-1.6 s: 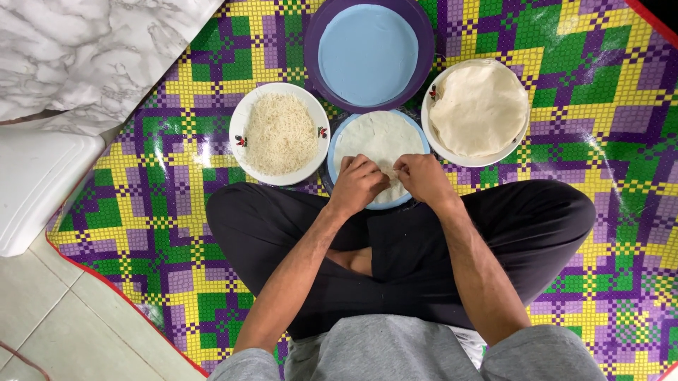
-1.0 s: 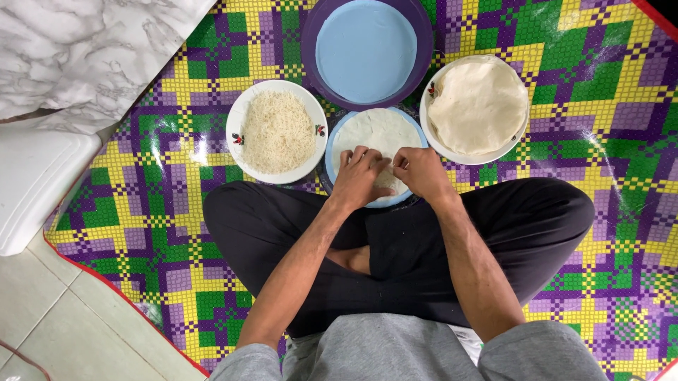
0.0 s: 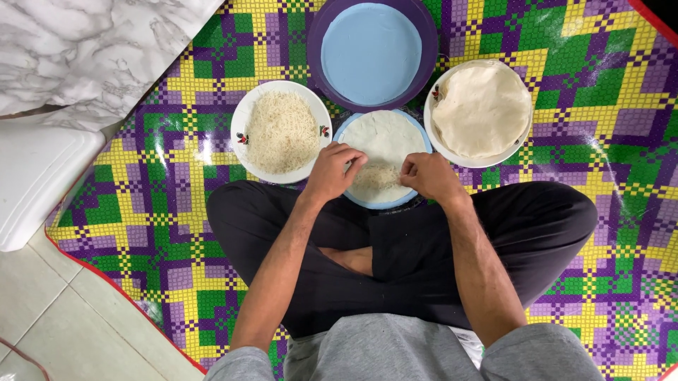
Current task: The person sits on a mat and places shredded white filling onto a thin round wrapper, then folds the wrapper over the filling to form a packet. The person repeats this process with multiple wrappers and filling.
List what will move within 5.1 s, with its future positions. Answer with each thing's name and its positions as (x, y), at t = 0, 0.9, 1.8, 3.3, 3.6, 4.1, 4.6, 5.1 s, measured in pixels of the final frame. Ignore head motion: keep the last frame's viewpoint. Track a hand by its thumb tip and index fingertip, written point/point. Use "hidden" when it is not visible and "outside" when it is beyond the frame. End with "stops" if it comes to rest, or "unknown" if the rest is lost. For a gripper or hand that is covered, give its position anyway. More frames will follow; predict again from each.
small portion of shredded white filling: (379, 178) (371, 180) (377, 183) (374, 182) (368, 180) (357, 184) (347, 174) (347, 174)
left hand: (366, 156)/(367, 161) (375, 184)/(371, 168) (387, 190)/(380, 172) (379, 174)/(371, 176) (365, 166)/(365, 163) (362, 164)/(355, 165) (286, 126)/(281, 139) (293, 133)/(295, 127)
right hand: (402, 179)/(403, 175) (393, 176)/(389, 174) (398, 174)/(393, 171) (398, 165)/(391, 162) (401, 162)/(396, 158) (391, 164)/(384, 161) (344, 150)/(340, 146) (310, 145)/(312, 136)

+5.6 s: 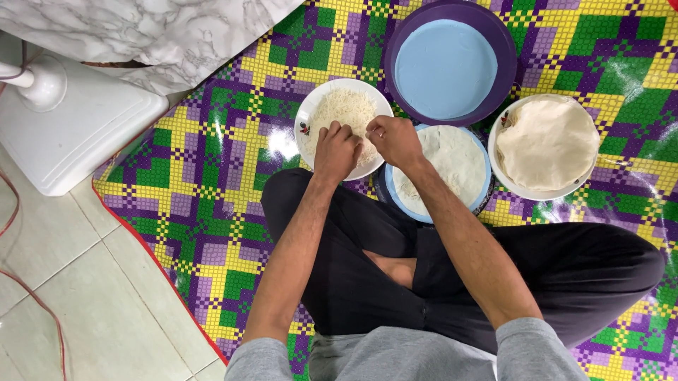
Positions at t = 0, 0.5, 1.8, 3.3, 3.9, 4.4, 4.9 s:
small portion of shredded white filling: (434, 190) (434, 190) (434, 190) (464, 200) (460, 201) stops
left hand: (360, 146)/(358, 143) (361, 148)/(360, 143) (359, 129)/(358, 131) (450, 205)/(443, 192) (450, 207)/(444, 193) (448, 216)/(450, 188) (452, 213)/(448, 186)
right hand: (369, 135)/(367, 130) (370, 147)/(368, 146) (394, 129)/(391, 125) (458, 205)/(457, 184) (455, 193)/(451, 184) (454, 196)/(447, 196) (455, 203)/(448, 196)

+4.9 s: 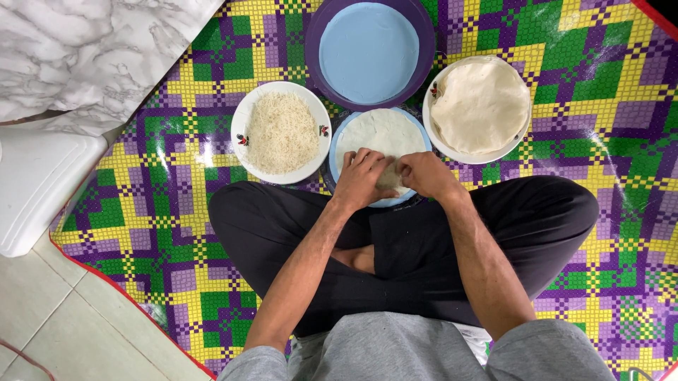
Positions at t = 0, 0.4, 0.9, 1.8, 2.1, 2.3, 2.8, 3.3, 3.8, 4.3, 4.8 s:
small portion of shredded white filling: (390, 177) (390, 177) (392, 176) (383, 174) (381, 176) (381, 177) (383, 178) (376, 179) (372, 178) (377, 178) (380, 180)
left hand: (400, 188)/(390, 162) (399, 184)/(387, 171) (396, 181)/(389, 171) (386, 197)/(379, 162) (387, 181)/(378, 171) (386, 183)/(378, 170) (390, 185)/(383, 169) (382, 192)/(379, 166) (367, 188)/(364, 170) (379, 183)/(371, 169) (386, 185)/(380, 171)
right hand: (405, 177)/(398, 171) (403, 175)/(398, 174) (403, 164)/(397, 159) (396, 179)/(399, 162) (389, 179)/(390, 168) (389, 179)/(389, 173) (394, 172)/(391, 172) stops

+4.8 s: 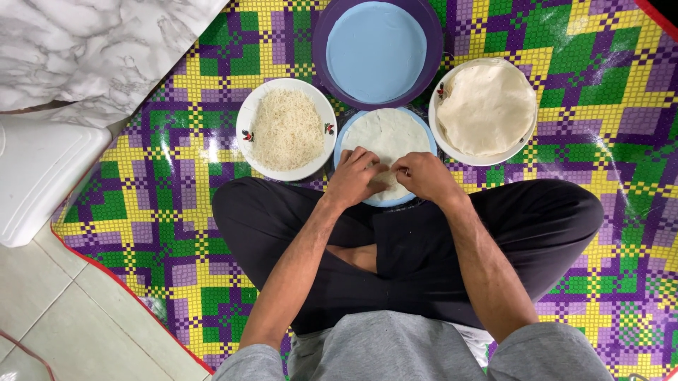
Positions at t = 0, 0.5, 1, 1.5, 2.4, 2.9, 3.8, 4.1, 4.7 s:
small portion of shredded white filling: (386, 178) (388, 177) (379, 173) (392, 164) stops
left hand: (391, 183)/(386, 169) (389, 173)/(379, 168) (371, 169)/(360, 167) (287, 131)/(287, 125) (307, 130)/(303, 132) (305, 139)/(304, 129) (306, 134)/(303, 132) (305, 135)/(301, 132) (303, 130)/(303, 133)
right hand: (398, 171)/(394, 171) (399, 168)/(395, 164) (395, 160)/(389, 157) (315, 160)/(311, 130) (324, 128)/(320, 114) (316, 127)/(311, 127) (318, 135)/(317, 134) (312, 131)/(311, 128) (314, 131)/(312, 130)

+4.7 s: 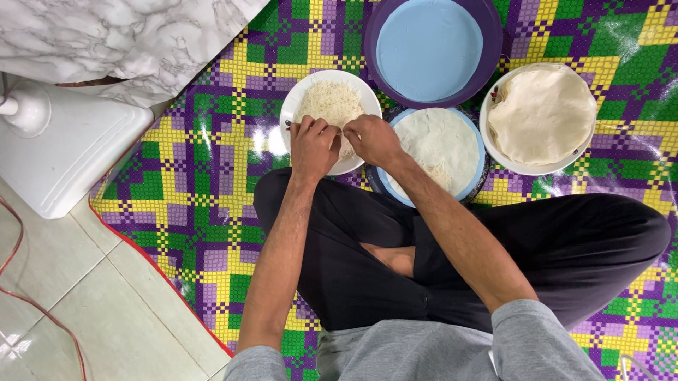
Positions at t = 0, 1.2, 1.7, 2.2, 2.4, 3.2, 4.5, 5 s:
left hand: (338, 132)/(337, 135) (339, 130)/(335, 134) (336, 129)/(335, 133) (329, 131)/(329, 132) (328, 126)/(328, 127) (417, 175)/(422, 173) (428, 190)/(424, 169) (427, 190)/(422, 176)
right hand: (348, 134)/(346, 133) (343, 130)/(340, 126) (345, 129)/(349, 127) (342, 130)/(345, 129) (343, 128)/(343, 126) (422, 161)/(424, 158) (433, 185)/(432, 175) (434, 187)/(433, 182)

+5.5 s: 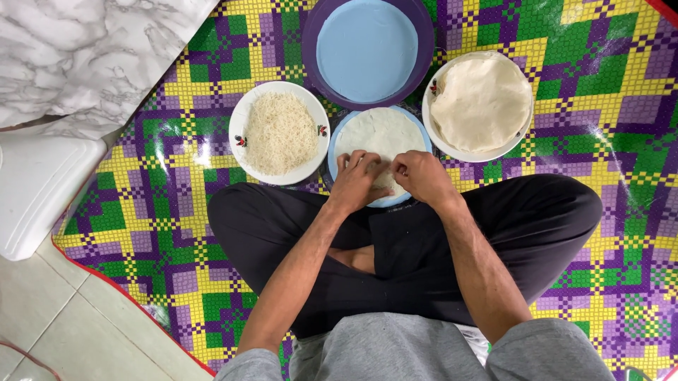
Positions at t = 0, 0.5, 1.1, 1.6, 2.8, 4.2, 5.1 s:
small portion of shredded white filling: (385, 178) (376, 177) (377, 178) (386, 179) (370, 175) (393, 175) (391, 173)
left hand: (393, 189)/(386, 167) (382, 192)/(377, 157) (378, 192)/(371, 161) (388, 185)/(382, 173) (359, 181)/(360, 166) (403, 181)/(391, 168) (394, 185)/(387, 164)
right hand: (397, 172)/(393, 172) (397, 176)/(394, 179) (391, 186)/(387, 168) (396, 187)/(395, 173) (391, 177)/(386, 174) (406, 180)/(402, 170) (409, 170)/(403, 164)

